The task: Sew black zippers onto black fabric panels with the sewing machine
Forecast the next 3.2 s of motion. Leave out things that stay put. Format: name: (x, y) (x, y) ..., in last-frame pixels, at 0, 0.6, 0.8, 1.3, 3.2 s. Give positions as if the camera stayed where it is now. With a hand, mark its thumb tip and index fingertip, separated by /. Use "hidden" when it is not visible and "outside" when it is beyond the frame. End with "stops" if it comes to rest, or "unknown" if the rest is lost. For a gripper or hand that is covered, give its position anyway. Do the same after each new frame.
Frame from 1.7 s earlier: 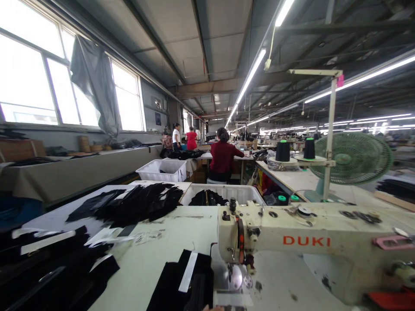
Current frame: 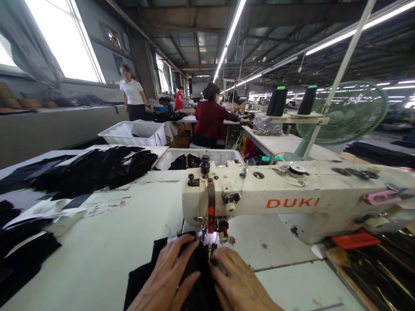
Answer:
black zipper with gold teeth: (211, 272) (210, 276) (210, 277) (210, 275) (238, 278)
black fabric panel with white label: (165, 276) (166, 274) (166, 273) (167, 269) (164, 305)
left hand: (193, 268)/(200, 239) (191, 287)/(207, 255) (190, 285)/(206, 254) (190, 278)/(208, 249) (161, 307)/(172, 281)
right hand: (216, 277)/(202, 267) (210, 278)/(204, 264) (210, 279)/(204, 265) (208, 259)/(203, 244) (258, 281)/(270, 303)

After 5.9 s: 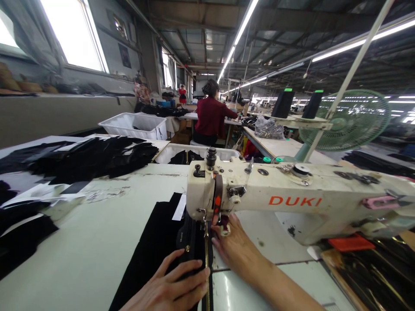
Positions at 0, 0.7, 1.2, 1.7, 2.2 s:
black zipper with gold teeth: (207, 257) (208, 266) (205, 270) (207, 255) (206, 251)
black fabric panel with white label: (162, 257) (161, 262) (158, 261) (163, 248) (167, 235)
left hand: (199, 299)/(213, 286) (199, 310)/(215, 289) outside/(219, 293) (197, 297)/(213, 285) (190, 287)/(214, 253)

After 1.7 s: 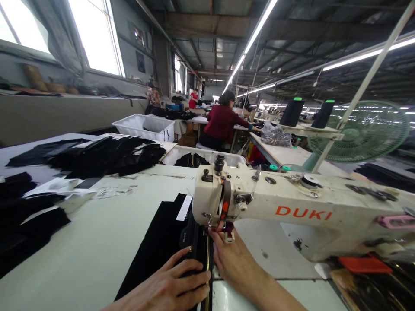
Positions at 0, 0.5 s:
black fabric panel with white label: (165, 251) (170, 237)
left hand: (196, 306)/(213, 294) (189, 294)/(216, 260)

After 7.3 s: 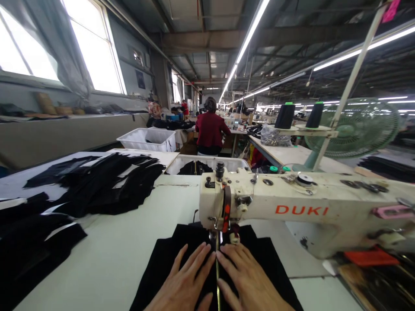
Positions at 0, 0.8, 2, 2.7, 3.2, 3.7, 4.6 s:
black zipper with gold teeth: (218, 276) (219, 278) (219, 273) (219, 267) (219, 274) (223, 301) (224, 303)
black fabric panel with white label: (256, 272) (258, 274) (257, 268) (256, 261) (253, 261) (270, 301) outside
plain black fabric panel: (176, 270) (180, 268) (181, 263) (183, 259) (181, 262) (171, 305) outside
left hand: (206, 290)/(218, 259) (209, 296)/(222, 265) (205, 284)/(217, 261) (206, 278)/(219, 251) (204, 279)/(218, 248) outside outside
right hand: (222, 280)/(216, 255) (221, 286)/(217, 263) (222, 280)/(217, 259) (221, 268)/(215, 249) (222, 267)/(214, 247) outside/(222, 300) outside

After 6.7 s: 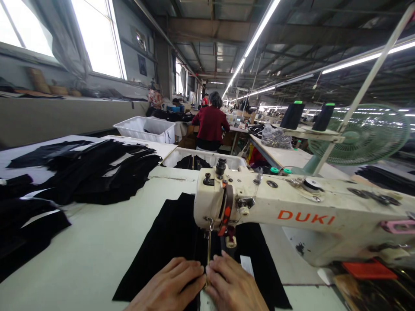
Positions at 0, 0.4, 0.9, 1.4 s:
black fabric panel with white label: (248, 263) (243, 254) (251, 255) (245, 261)
plain black fabric panel: (169, 246) (172, 237) (176, 241) (170, 242)
left hand: outside/(217, 282) (198, 303)/(212, 268) (198, 275)/(213, 267) (203, 278)/(205, 264)
right hand: (202, 280)/(203, 273) (212, 270)/(204, 259) (225, 288)/(217, 267) (211, 271)/(206, 257)

